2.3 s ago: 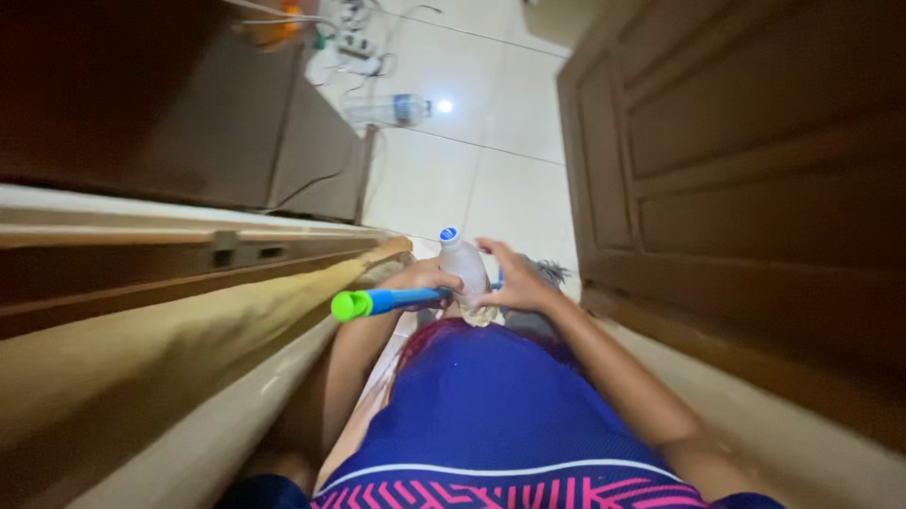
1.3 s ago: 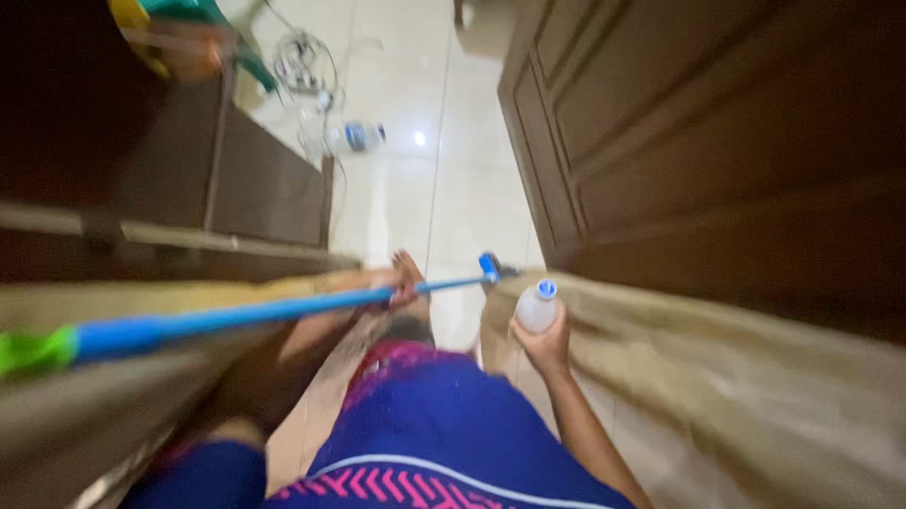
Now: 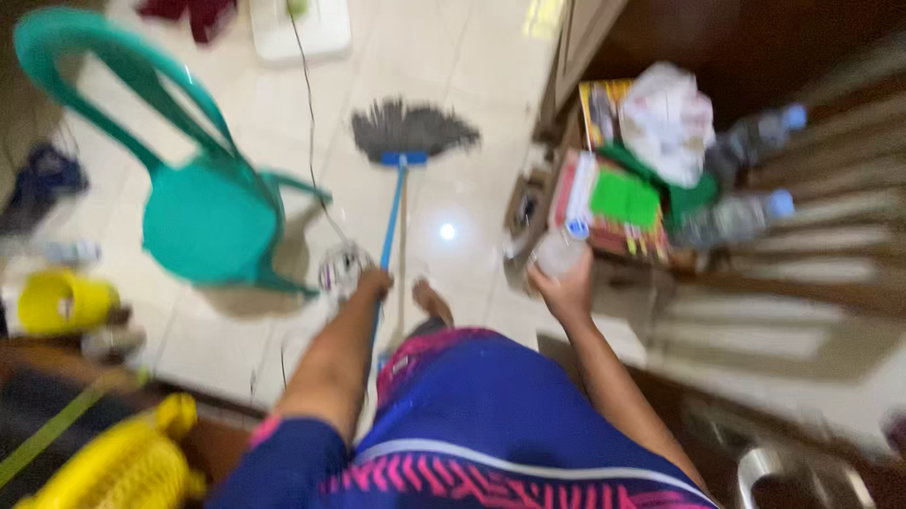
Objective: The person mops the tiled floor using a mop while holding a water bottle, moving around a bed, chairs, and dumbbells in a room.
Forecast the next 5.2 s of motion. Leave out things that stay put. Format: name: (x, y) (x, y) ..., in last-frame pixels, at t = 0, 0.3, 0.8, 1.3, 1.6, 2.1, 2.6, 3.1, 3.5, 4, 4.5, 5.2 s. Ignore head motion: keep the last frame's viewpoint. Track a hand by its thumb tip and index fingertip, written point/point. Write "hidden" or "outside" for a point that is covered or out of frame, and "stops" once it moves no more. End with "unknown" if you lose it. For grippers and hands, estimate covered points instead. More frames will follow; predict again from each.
blue-handled mop with gray head: (391, 233) (382, 197) (373, 43) outside outside outside outside outside outside outside outside outside
clear plastic water bottle: (559, 254) (547, 156) outside outside outside outside outside hidden hidden hidden hidden outside
left hand: (385, 287)/(381, 291) (387, 230)/(384, 247) (375, 82)/(365, 98) outside outside outside outside outside outside outside outside outside
right hand: (526, 278)/(565, 248) (518, 173)/(564, 145) outside outside outside outside outside outside (432, 6)/(435, 11) (434, 8)/(437, 11) outside outside

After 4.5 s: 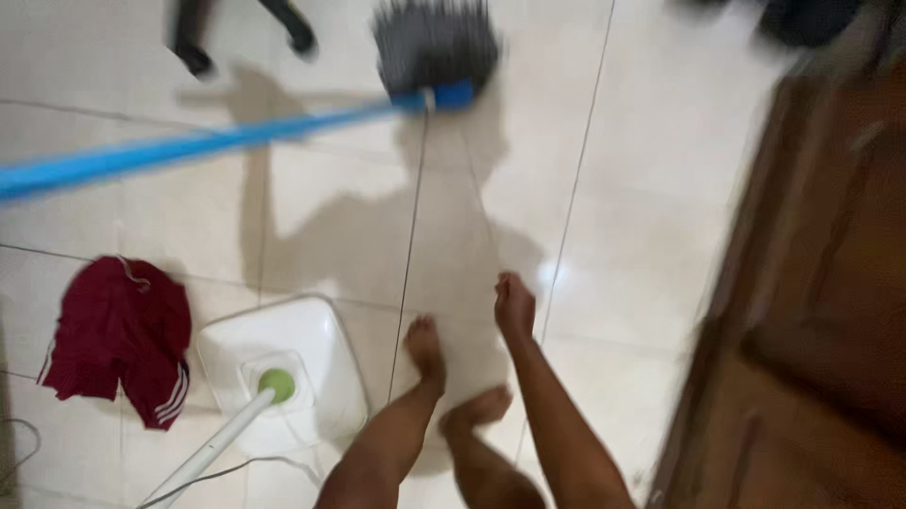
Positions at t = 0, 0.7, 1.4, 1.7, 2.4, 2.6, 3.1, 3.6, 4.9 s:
blue-handled mop with gray head: (241, 136) outside outside hidden (373, 284) (401, 195) (390, 243) (359, 191) outside
clear plastic water bottle: hidden outside outside hidden (747, 78) (633, 191) (547, 235) (588, 269) (429, 225)
thin wooden stick: (481, 205) outside outside stops
left hand: (399, 287)/(391, 273) outside outside unknown
right hand: (502, 284)/(500, 281) outside outside unknown

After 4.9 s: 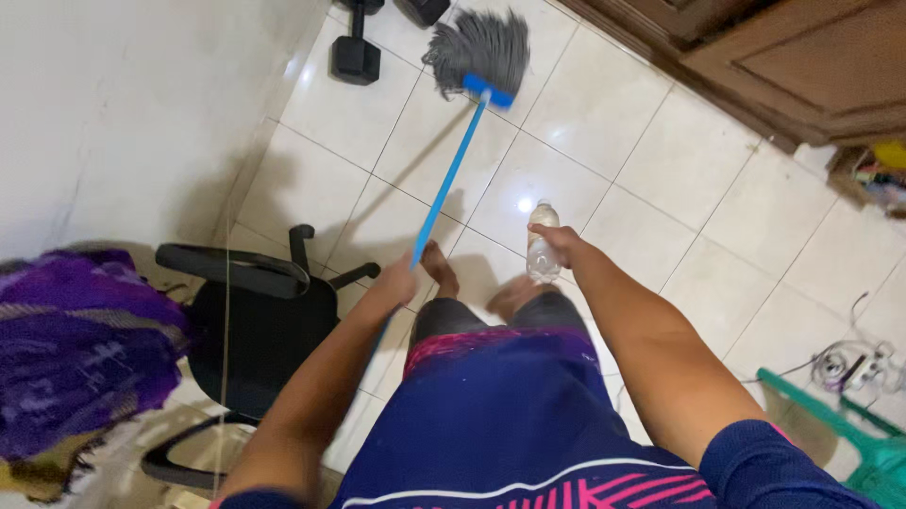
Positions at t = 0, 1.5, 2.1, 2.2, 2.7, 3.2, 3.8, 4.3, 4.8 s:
blue-handled mop with gray head: (430, 226) (522, 260) (502, 291) (471, 309) (595, 289) (592, 253) (574, 250) (596, 292) (473, 377)
clear plastic water bottle: (542, 242) (578, 339) (575, 357) (581, 360) (638, 396) (678, 393) (696, 357) (695, 393) (646, 358)
left hand: (411, 277)/(414, 256) (496, 281)/(513, 257) (446, 313)/(463, 290) (412, 330)/(426, 306) (577, 297)/(587, 282) (565, 260)/(579, 243) (546, 268)/(555, 250) (580, 312)/(577, 292) (478, 397)/(469, 378)
right hand: (529, 226)/(533, 238) (574, 328)/(574, 336) (573, 345)/(568, 349) (578, 352)/(579, 354) (621, 395)/(648, 400) (657, 383)/(689, 400) (672, 351)/(707, 363) (671, 393)/(712, 396) (624, 372)/(661, 353)

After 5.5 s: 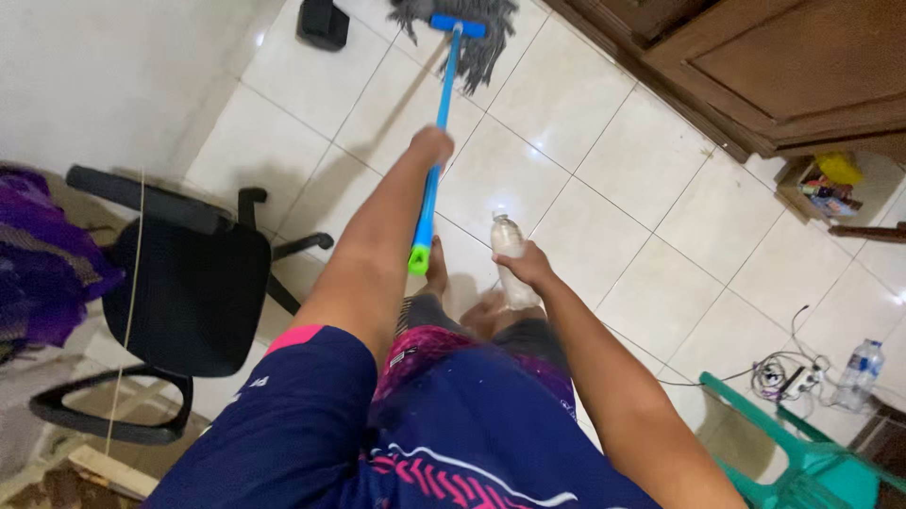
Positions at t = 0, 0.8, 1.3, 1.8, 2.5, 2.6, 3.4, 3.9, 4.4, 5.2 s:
blue-handled mop with gray head: (440, 130) (418, 320) (471, 144) (419, 341) (380, 270) (396, 308) (377, 240) (502, 284) (452, 175) (578, 294)
clear plastic water bottle: (511, 259) (524, 207) (550, 225) (503, 238) (481, 232) (478, 227) (421, 170) (447, 121) (508, 150) (549, 202)
left hand: (441, 159)/(437, 168) (416, 363)/(402, 341) (485, 154)/(477, 150) (427, 358)/(418, 344) (390, 281)/(373, 274) (410, 325)/(389, 314) (398, 257)/(372, 246) (539, 314)/(519, 311) (477, 182)/(457, 185) (605, 290)/(592, 289)
right hand: (496, 258)/(514, 252) (512, 214)/(534, 190) (536, 233)/(555, 209) (492, 250)/(504, 224) (466, 245)/(488, 224) (463, 241)/(485, 215) (427, 197)/(426, 153) (462, 140)/(444, 107) (501, 173)/(505, 153) (563, 219)/(538, 190)

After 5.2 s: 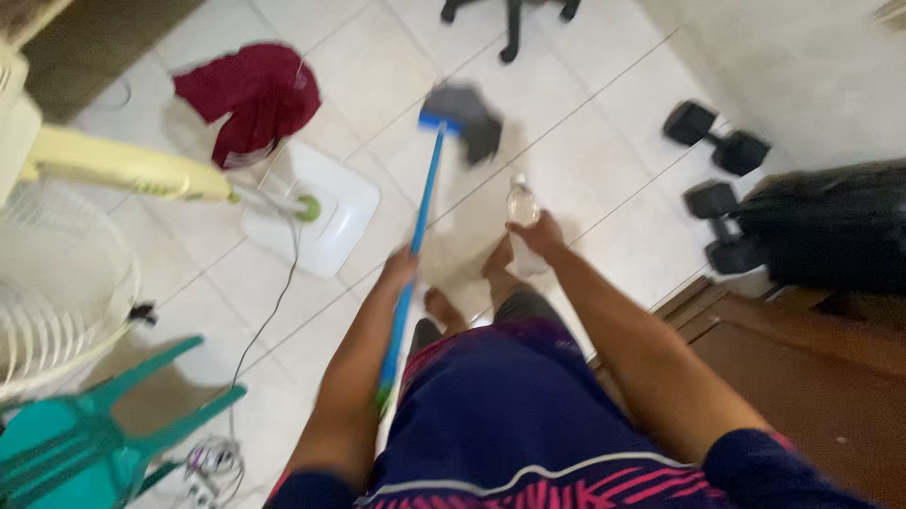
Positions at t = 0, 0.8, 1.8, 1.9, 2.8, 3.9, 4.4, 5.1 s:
blue-handled mop with gray head: (419, 233) (403, 224) (355, 55) (358, 88) outside outside outside outside
clear plastic water bottle: (524, 219) (489, 151) (426, 66) (427, 60) outside outside outside outside
maroon shorts with white stripes: (255, 96) (255, 96) (255, 96) (255, 96) (255, 96) (235, 6) (231, 12) (242, 14)
left hand: (418, 257)/(417, 251) (414, 240)/(397, 231) (363, 73)/(354, 72) (365, 110)/(352, 107) outside outside outside outside
right hand: (507, 225)/(534, 216) (475, 163)/(498, 145) (408, 63)/(433, 71) (407, 58)/(431, 65) outside outside outside outside

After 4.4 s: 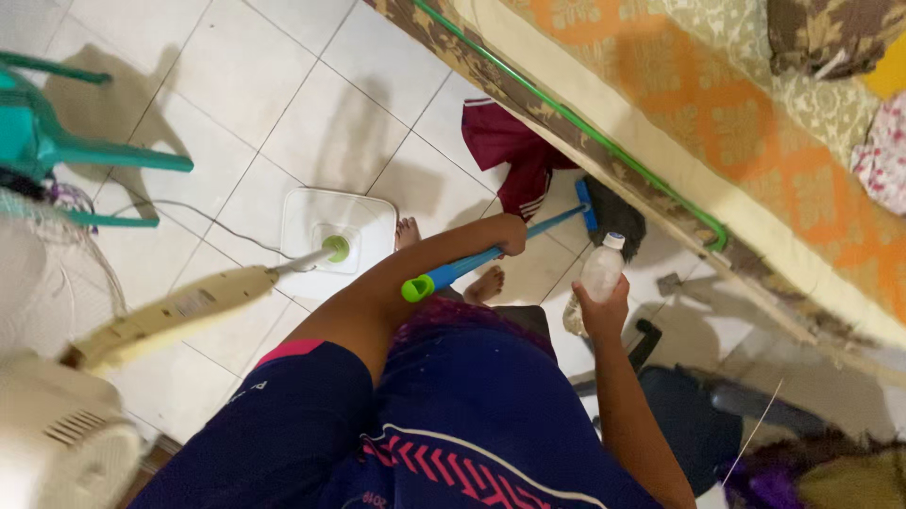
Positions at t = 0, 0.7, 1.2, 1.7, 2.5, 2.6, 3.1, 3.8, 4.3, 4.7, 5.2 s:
blue-handled mop with gray head: (517, 236) (549, 242) (577, 226) (603, 222) (446, 327) (427, 336) (520, 338) (345, 434) (390, 309) (378, 321) (359, 371)
clear plastic water bottle: (599, 277) (587, 295) (598, 334) (622, 346) (542, 384) (531, 391) (484, 415) (481, 403) (470, 407) (466, 404) (476, 396)
maroon shorts with white stripes: (512, 153) (521, 160) (541, 166) (608, 214) (553, 192) stops
left hand: (510, 249)/(507, 250) (539, 258)/(538, 252) (567, 237)/(564, 229) (597, 237)/(594, 229) (418, 345)/(450, 317) (409, 352)/(437, 329) (500, 353)/(493, 348) (318, 476)/(331, 432) (384, 337)/(387, 314) (373, 348)/(371, 314) (356, 396)/(358, 361)
right hand: (574, 284)/(612, 271) (562, 295)/(603, 298) (602, 314)/(598, 324) (617, 334)/(612, 341) (538, 374)/(541, 377) (527, 380)/(529, 383) (477, 404)/(484, 411) (465, 406)/(495, 397) (452, 415)/(481, 396) (448, 410)/(476, 390) (459, 403)/(488, 382)

